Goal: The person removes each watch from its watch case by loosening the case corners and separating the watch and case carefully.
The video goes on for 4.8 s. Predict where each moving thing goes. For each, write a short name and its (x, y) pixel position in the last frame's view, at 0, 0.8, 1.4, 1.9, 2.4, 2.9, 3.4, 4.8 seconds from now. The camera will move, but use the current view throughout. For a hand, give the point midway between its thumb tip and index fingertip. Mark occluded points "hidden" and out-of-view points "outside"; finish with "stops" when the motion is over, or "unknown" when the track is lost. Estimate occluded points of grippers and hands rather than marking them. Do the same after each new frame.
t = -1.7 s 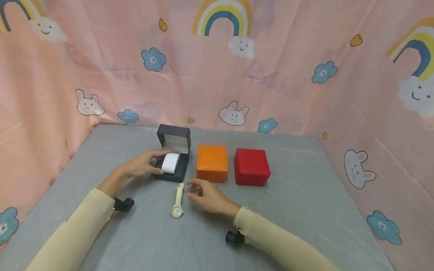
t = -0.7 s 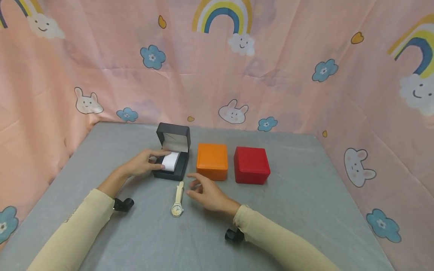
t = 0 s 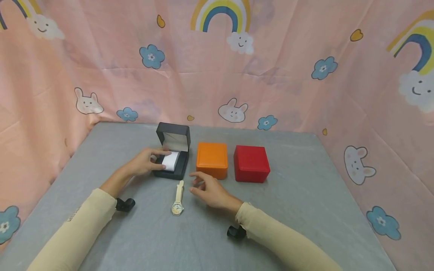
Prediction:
left hand: (176, 159) (180, 160) (174, 152) (182, 154) (194, 155) (205, 154) (212, 152) (213, 153)
right hand: (196, 181) (197, 183) (209, 180) (221, 174) (232, 169) (233, 168) (226, 166) (225, 170)

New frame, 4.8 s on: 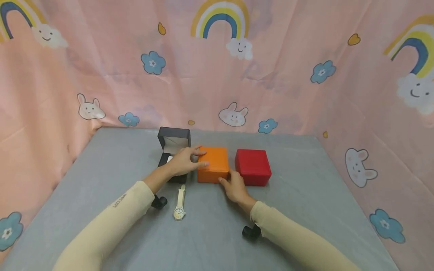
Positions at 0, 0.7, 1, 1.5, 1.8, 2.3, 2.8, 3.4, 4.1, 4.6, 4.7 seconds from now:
orange watch box: (213, 165) (214, 164) (214, 164) (214, 164) (213, 163) (213, 158) stops
left hand: (214, 156) (214, 157) (215, 154) (215, 149) (215, 145) (211, 133) (208, 136) (207, 146) (213, 159) (216, 163) (216, 163)

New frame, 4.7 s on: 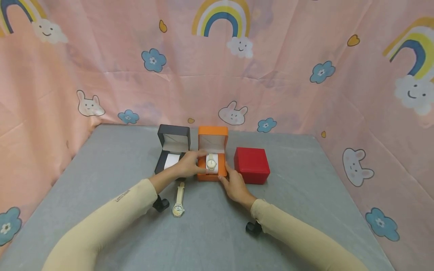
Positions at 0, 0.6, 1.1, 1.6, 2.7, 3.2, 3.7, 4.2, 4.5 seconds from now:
cream wristwatch: (211, 164) (211, 162) (211, 161) (211, 162) (209, 154) (207, 155) (206, 157) (209, 164) (212, 168)

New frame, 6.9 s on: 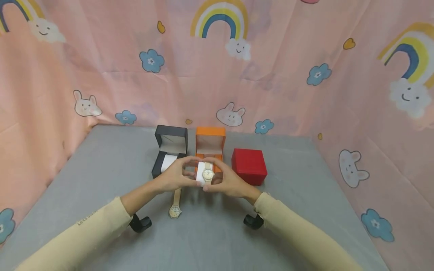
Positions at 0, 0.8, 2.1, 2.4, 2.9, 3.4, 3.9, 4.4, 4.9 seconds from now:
right hand: (209, 173) (210, 176) (209, 173) (208, 173) (209, 170) (210, 171) (211, 169) (213, 166) (214, 170)

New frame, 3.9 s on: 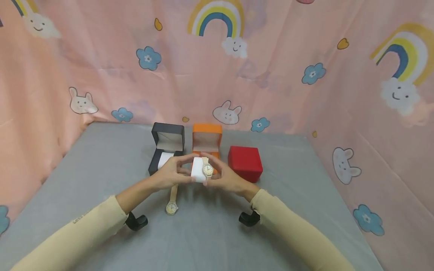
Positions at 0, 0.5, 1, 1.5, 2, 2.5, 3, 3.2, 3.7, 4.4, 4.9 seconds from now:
cream wristwatch: (207, 170) (209, 169) (209, 173) (212, 171) (217, 170) (220, 170) (220, 177) (220, 181) (222, 187) (219, 205) (219, 207)
right hand: (207, 167) (210, 163) (210, 167) (213, 165) (219, 162) (224, 160) (223, 171) (223, 174) (226, 179) (224, 195) (222, 199)

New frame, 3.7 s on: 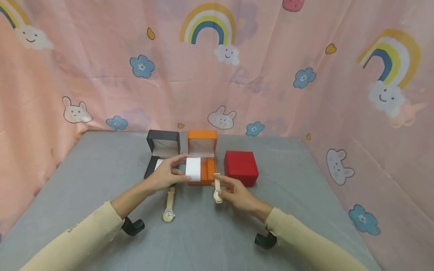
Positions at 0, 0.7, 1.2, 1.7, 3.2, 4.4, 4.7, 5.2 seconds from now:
cream wristwatch: (218, 192) (216, 210) stops
white watch cushion: (193, 169) (196, 171) (197, 171) (196, 173) (197, 166) (199, 164) (200, 165) (202, 167)
left hand: (196, 166) (200, 168) (201, 168) (201, 169) (201, 163) (203, 162) (204, 163) (206, 164)
right hand: (222, 183) (220, 199) (219, 203) (218, 204) (220, 202) (223, 191) stops

